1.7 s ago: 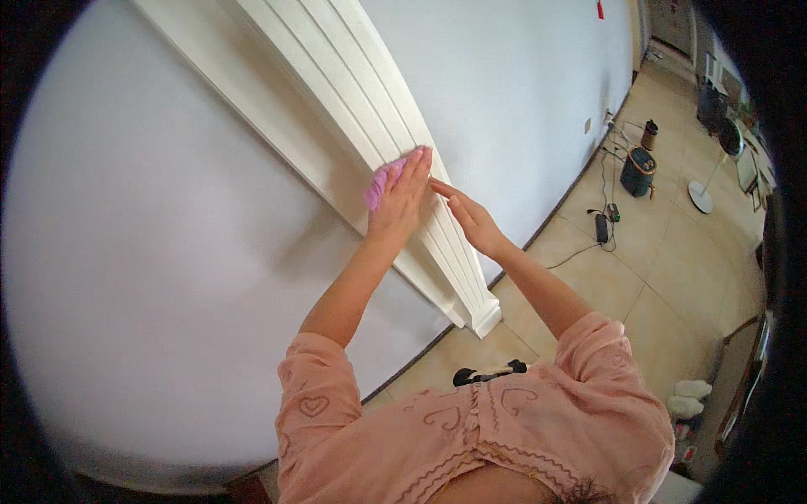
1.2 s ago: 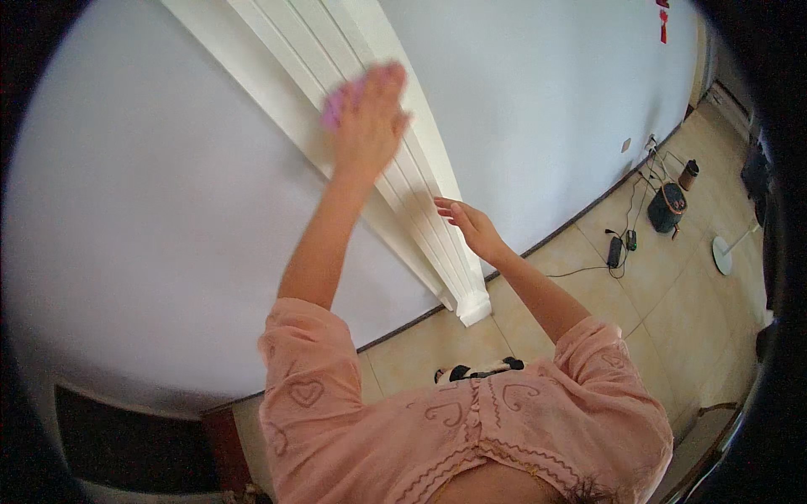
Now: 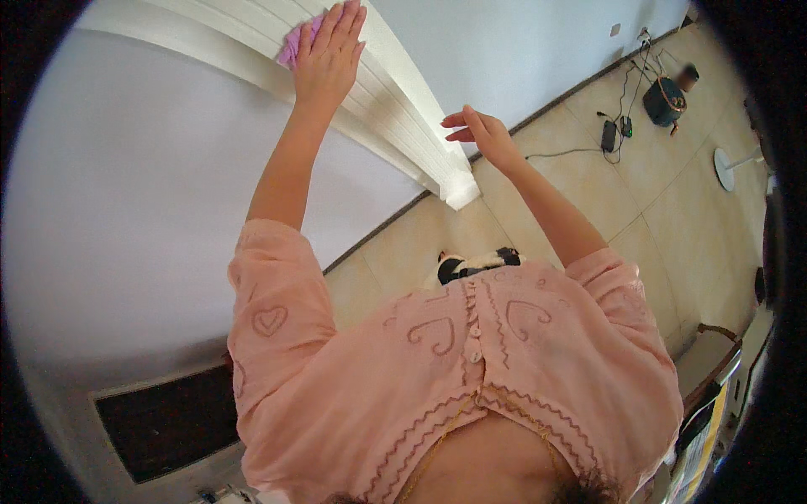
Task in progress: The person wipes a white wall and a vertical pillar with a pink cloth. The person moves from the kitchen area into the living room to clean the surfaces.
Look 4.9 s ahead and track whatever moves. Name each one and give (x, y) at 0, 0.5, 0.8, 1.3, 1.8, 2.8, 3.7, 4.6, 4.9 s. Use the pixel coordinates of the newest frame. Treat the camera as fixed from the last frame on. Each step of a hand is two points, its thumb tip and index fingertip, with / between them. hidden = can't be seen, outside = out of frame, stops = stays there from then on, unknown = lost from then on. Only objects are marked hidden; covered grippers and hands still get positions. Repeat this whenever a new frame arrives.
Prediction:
pink-purple cleaning cloth: (305, 40) (372, 103) (327, 57) (396, 99) (413, 123) (390, 124) (434, 116) (419, 120) (413, 109)
left hand: (359, 45)/(366, 13) (394, 118)/(412, 96) (380, 59)/(381, 27) (419, 109)/(429, 78) (377, 43)/(383, 23) (375, 38)/(382, 17) (360, 33)/(368, 24) (340, 42)/(347, 33) (341, 39)/(347, 32)
right hand: (466, 106)/(448, 123) (471, 142)/(457, 160) (449, 132)/(437, 150) (428, 106)/(425, 99) (408, 121)/(421, 114) (393, 121)/(398, 123) (434, 125)/(427, 105) (417, 131)/(418, 105) (413, 130)/(420, 100)

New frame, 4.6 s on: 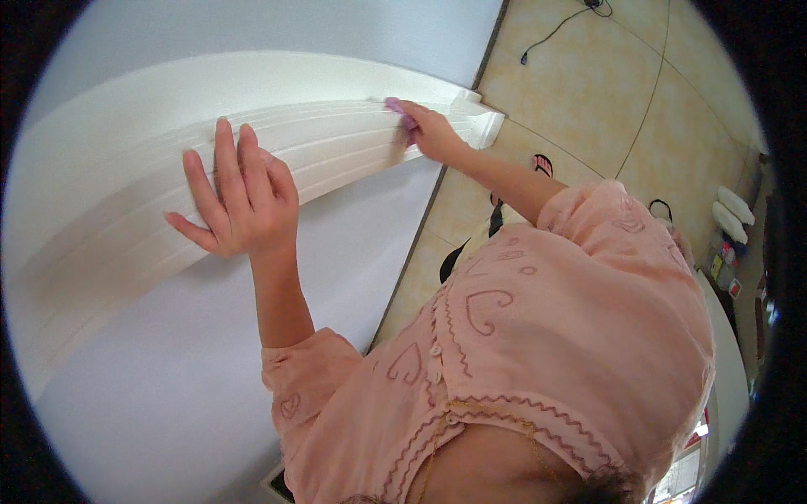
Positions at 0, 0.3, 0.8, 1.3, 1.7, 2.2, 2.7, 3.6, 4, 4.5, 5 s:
pink-purple cleaning cloth: (403, 117) (389, 115) (413, 139) (434, 136) (412, 129) (451, 123) (448, 108) (365, 115) (132, 154) (45, 272) (65, 297)
left hand: (249, 150)/(247, 133) (247, 151)/(246, 133) (246, 141)/(244, 127) (253, 123)/(250, 108) (252, 130)/(249, 114) (223, 150)/(220, 132) (218, 150)/(216, 137) (280, 146)/(265, 127) (316, 176)/(284, 166) (186, 239)/(147, 252) (183, 201)/(146, 234)
right hand: (410, 130)/(391, 103) (406, 137)/(390, 100) (399, 158)/(404, 146) (405, 152)/(413, 139) (390, 155)/(415, 125) (437, 137)/(445, 123) (442, 123)/(435, 105) (374, 136)/(368, 98) (187, 163)/(105, 168) (78, 225)/(50, 306) (88, 243)/(77, 328)

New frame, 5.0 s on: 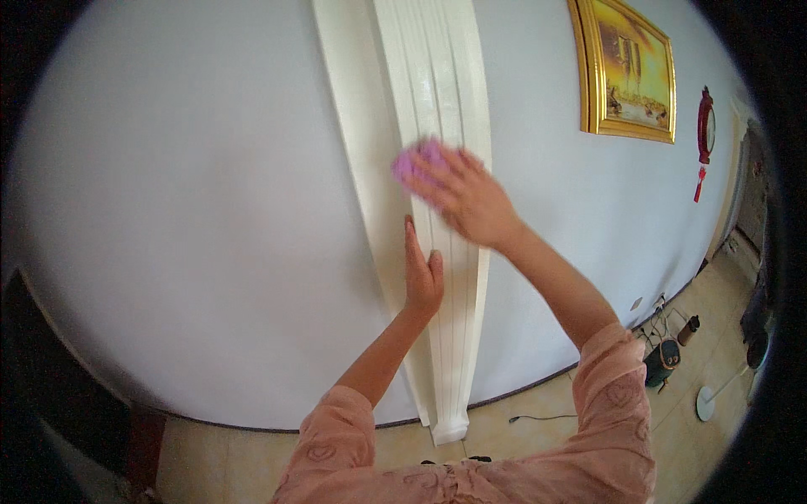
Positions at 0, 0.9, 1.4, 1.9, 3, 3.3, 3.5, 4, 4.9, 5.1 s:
pink-purple cleaning cloth: (420, 165) (359, 169) (355, 88) (384, 136) (395, 104) (387, 61) (391, 43) (405, 79) outside outside
left hand: (436, 253)/(408, 223) (369, 204)/(359, 174) (340, 221)/(342, 201) (357, 196)/(360, 178) (373, 196)/(379, 187) (378, 198)/(384, 189) (377, 196)/(382, 187) (382, 199)/(385, 192) (393, 186)/(398, 178) (385, 184)/(390, 179)
right hand: (443, 197)/(406, 169) (375, 209)/(360, 166) (354, 115)/(355, 71) (383, 165)/(378, 127) (401, 126)/(385, 89) (398, 86)/(375, 50) (406, 60)/(387, 21) (403, 98)/(413, 59) outside outside

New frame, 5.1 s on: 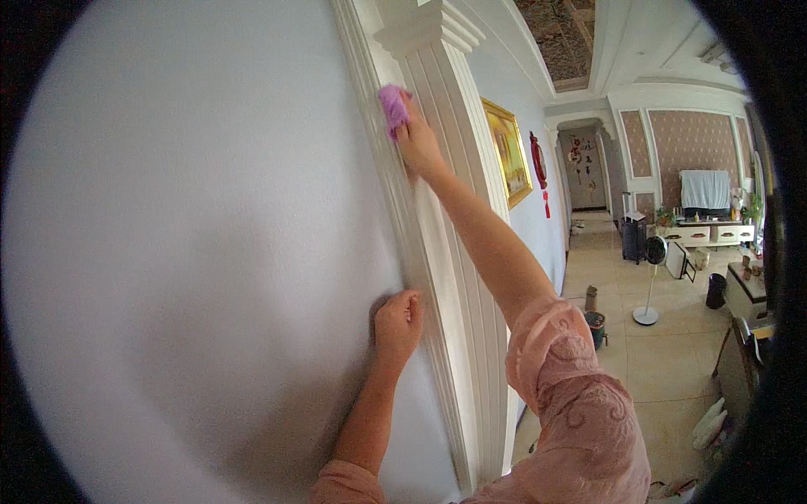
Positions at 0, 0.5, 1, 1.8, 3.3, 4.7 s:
pink-purple cleaning cloth: (395, 110) (461, 289) (481, 324) (462, 326) (421, 314) (597, 352)
left hand: (417, 299)/(415, 295) (411, 301)/(416, 295) (451, 325)/(446, 319) (431, 331)/(418, 326) (450, 330)/(442, 305) (584, 352)/(595, 340)
right hand: (401, 125)/(401, 96) (472, 285)/(451, 283) (503, 312)/(480, 311) (492, 318)/(480, 301) (498, 332)/(499, 296) (599, 362)/(606, 339)

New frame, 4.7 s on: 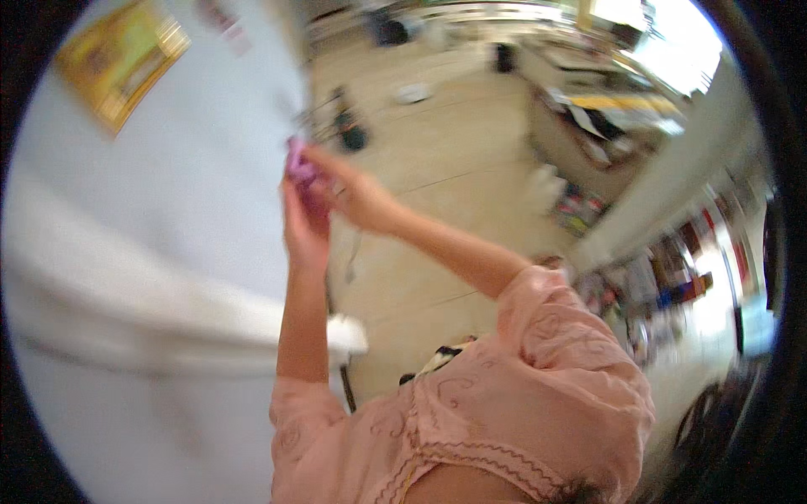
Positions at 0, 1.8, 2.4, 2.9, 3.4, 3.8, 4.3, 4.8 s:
pink-purple cleaning cloth: (303, 173) (686, 142) (714, 138) hidden hidden (713, 97) (696, 77) hidden
right hand: (315, 185)/(306, 145) (687, 146)/(693, 140) (711, 140)/(719, 135) unknown

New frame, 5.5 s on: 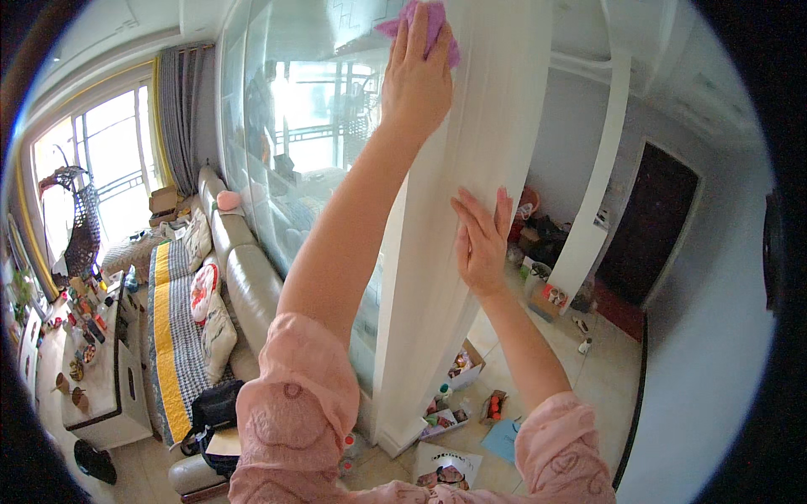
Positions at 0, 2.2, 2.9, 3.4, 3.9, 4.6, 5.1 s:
pink-purple cleaning cloth: (420, 31) hidden (392, 306) (399, 217) (376, 255) (380, 258) (395, 217)
left hand: (447, 65)/(450, 34) (411, 285)/(423, 262) (389, 327)/(404, 308) (409, 245)/(415, 211) (381, 279)/(388, 251) (385, 278)/(397, 254) (405, 251)/(414, 222)

